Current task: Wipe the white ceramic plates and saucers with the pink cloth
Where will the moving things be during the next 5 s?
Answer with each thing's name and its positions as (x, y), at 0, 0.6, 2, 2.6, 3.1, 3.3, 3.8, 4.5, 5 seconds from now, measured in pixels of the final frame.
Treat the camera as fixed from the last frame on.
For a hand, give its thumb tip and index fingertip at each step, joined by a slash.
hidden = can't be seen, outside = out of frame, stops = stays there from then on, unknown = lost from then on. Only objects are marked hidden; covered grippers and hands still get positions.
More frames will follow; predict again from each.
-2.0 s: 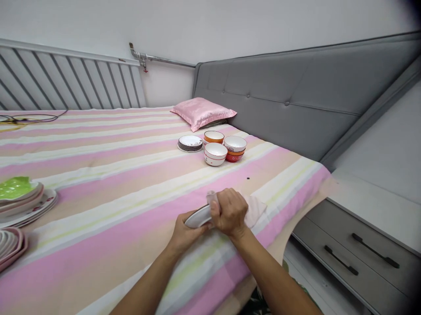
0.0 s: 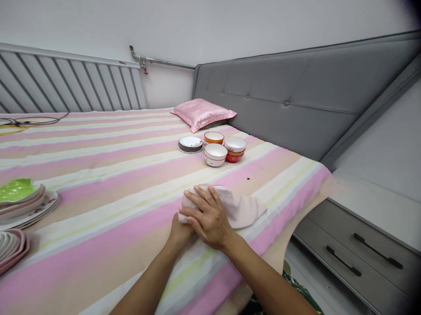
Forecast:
white ceramic plate with dark rim: (203, 205) (193, 212) (199, 207) stops
pale pink cloth: (237, 208) (241, 209) (246, 211) stops
left hand: (202, 217)/(200, 211) (205, 217)/(201, 218) (197, 206)/(196, 208) (201, 211)/(200, 218) (196, 206)/(197, 212) (193, 205)/(196, 210) (201, 210)/(200, 218) (195, 207)/(195, 214) (198, 210)/(200, 217)
right hand: (190, 217)/(180, 210) (204, 199)/(201, 181) (216, 207)/(212, 200) (212, 202)/(204, 198) (217, 209)/(210, 205) (211, 218)/(206, 214) (213, 204)/(204, 199) (213, 216)/(210, 213) (208, 210)/(202, 207)

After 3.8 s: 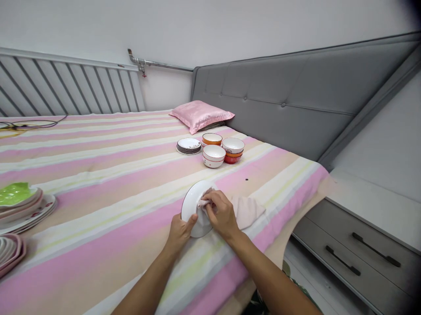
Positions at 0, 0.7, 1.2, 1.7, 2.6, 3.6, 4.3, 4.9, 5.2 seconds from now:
white ceramic plate with dark rim: (198, 208) (198, 208) (198, 207) (205, 210) hidden (187, 202) (188, 204) (199, 211) (199, 215)
pale pink cloth: (245, 211) (245, 210) (244, 211) (250, 211) (236, 212) (237, 213) (245, 211) (251, 210) (246, 212)
left hand: (199, 212)/(199, 219) (193, 209)/(194, 216) (197, 212)/(199, 219) (204, 221)/(208, 212) unknown
right hand: (211, 205)/(202, 201) (211, 217)/(208, 215) (206, 211)/(200, 208) (220, 188)/(216, 181) (186, 222)/(180, 221) (191, 227)/(188, 225) (207, 203)/(206, 198) (218, 194)/(216, 186) (208, 198)/(203, 190)

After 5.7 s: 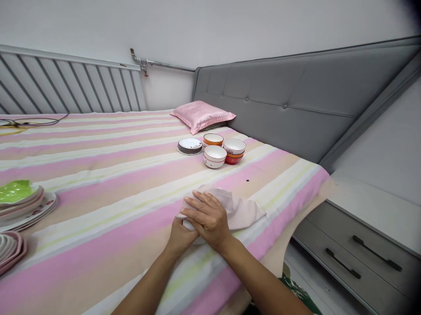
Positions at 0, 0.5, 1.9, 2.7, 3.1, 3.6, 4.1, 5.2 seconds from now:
white ceramic plate with dark rim: (193, 222) (202, 218) (211, 221) (215, 220) (212, 223) (224, 215) (226, 213) (221, 219)
pale pink cloth: (237, 210) (246, 212) (251, 211) (256, 212) (251, 210) (237, 222) (237, 222) (259, 212)
right hand: (188, 214)/(182, 211) (207, 195)/(202, 188) (214, 196)/(210, 196) (221, 199)/(218, 201) (207, 206)/(208, 209) (241, 185)/(237, 196) (245, 185)/(242, 196) (231, 195)/(229, 202)

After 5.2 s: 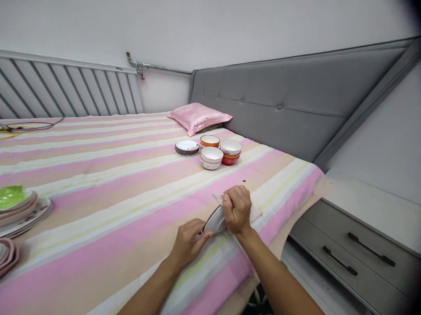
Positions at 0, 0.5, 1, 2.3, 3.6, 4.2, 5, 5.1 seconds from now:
white ceramic plate with dark rim: (216, 220) (221, 216) (224, 214) (222, 215) (216, 222) (218, 219) (225, 213) (225, 213)
pale pink cloth: (254, 213) (233, 223) (234, 223) (232, 223) (255, 213) (254, 213) (235, 224) (235, 224)
right hand: (226, 196)/(225, 203) (237, 188)/(233, 197) (245, 188)/(244, 198) (236, 189)/(234, 197) (225, 199)/(226, 205) (230, 194)/(229, 201) (246, 188)/(240, 195) (246, 188)/(240, 195)

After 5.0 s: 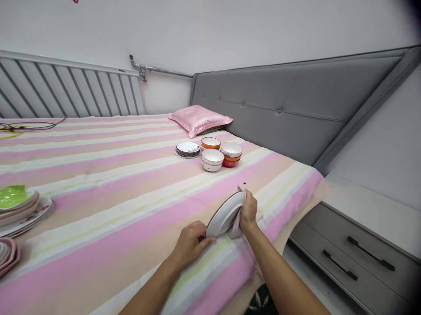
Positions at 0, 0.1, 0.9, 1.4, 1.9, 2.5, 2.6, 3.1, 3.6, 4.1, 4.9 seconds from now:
white ceramic plate with dark rim: (226, 214) (227, 214) (213, 225) (224, 215) (224, 212) (212, 220) (213, 219) (218, 212) (220, 211) (213, 222) (202, 220)
pale pink cloth: (236, 226) (236, 226) (254, 213) (236, 226) (237, 225) (255, 212) (255, 212) (234, 223) (235, 224) (253, 212) (243, 212)
left hand: (215, 237)/(209, 243) (215, 235)/(209, 243) (211, 229)/(202, 238) (212, 229)/(205, 238) (212, 233)/(212, 237) (201, 222)/(201, 226) (201, 221)/(202, 226) (210, 234)/(210, 237) (207, 225)/(210, 225) (209, 228)/(210, 231) (209, 227)/(211, 218)
right hand: (247, 190)/(241, 196) (247, 190)/(242, 197) (216, 204)/(218, 210) (243, 189)/(242, 200) (247, 189)/(242, 197) (222, 197)/(220, 202) (221, 196)/(220, 202) (239, 187)/(236, 198) (244, 188)/(234, 192) (218, 199)/(218, 202) (202, 205)/(197, 189)

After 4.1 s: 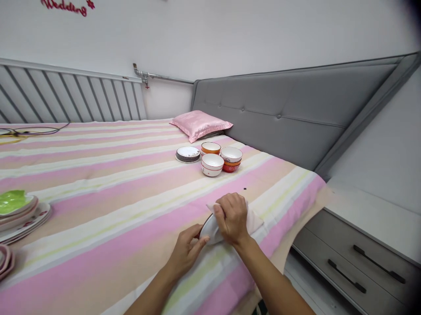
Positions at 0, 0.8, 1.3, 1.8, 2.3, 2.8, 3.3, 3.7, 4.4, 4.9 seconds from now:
white ceramic plate with dark rim: (212, 229) (201, 228) (204, 219) (186, 209) (194, 203) (187, 209) (196, 220) (197, 221) (184, 206) (196, 200)
pale pink cloth: (253, 220) (243, 219) (245, 222) (236, 223) (233, 226) (232, 228) (231, 225) stops
left hand: (208, 236)/(209, 239) (208, 235)/(210, 225) (201, 228)/(201, 213) (180, 214)/(180, 203) (180, 215)/(188, 207) (173, 215)/(182, 206) (185, 218)/(193, 211) (191, 223)/(202, 221) (168, 211)/(177, 199) (175, 214)/(183, 203)
right hand: (217, 205)/(217, 208) (201, 212)/(196, 195) (217, 203)/(218, 189) (192, 228)/(191, 207) (188, 231)/(183, 211) (190, 229)/(186, 212) (195, 221)/(186, 209) (202, 206)/(196, 192) (196, 220)/(193, 202) (190, 226)/(182, 210)

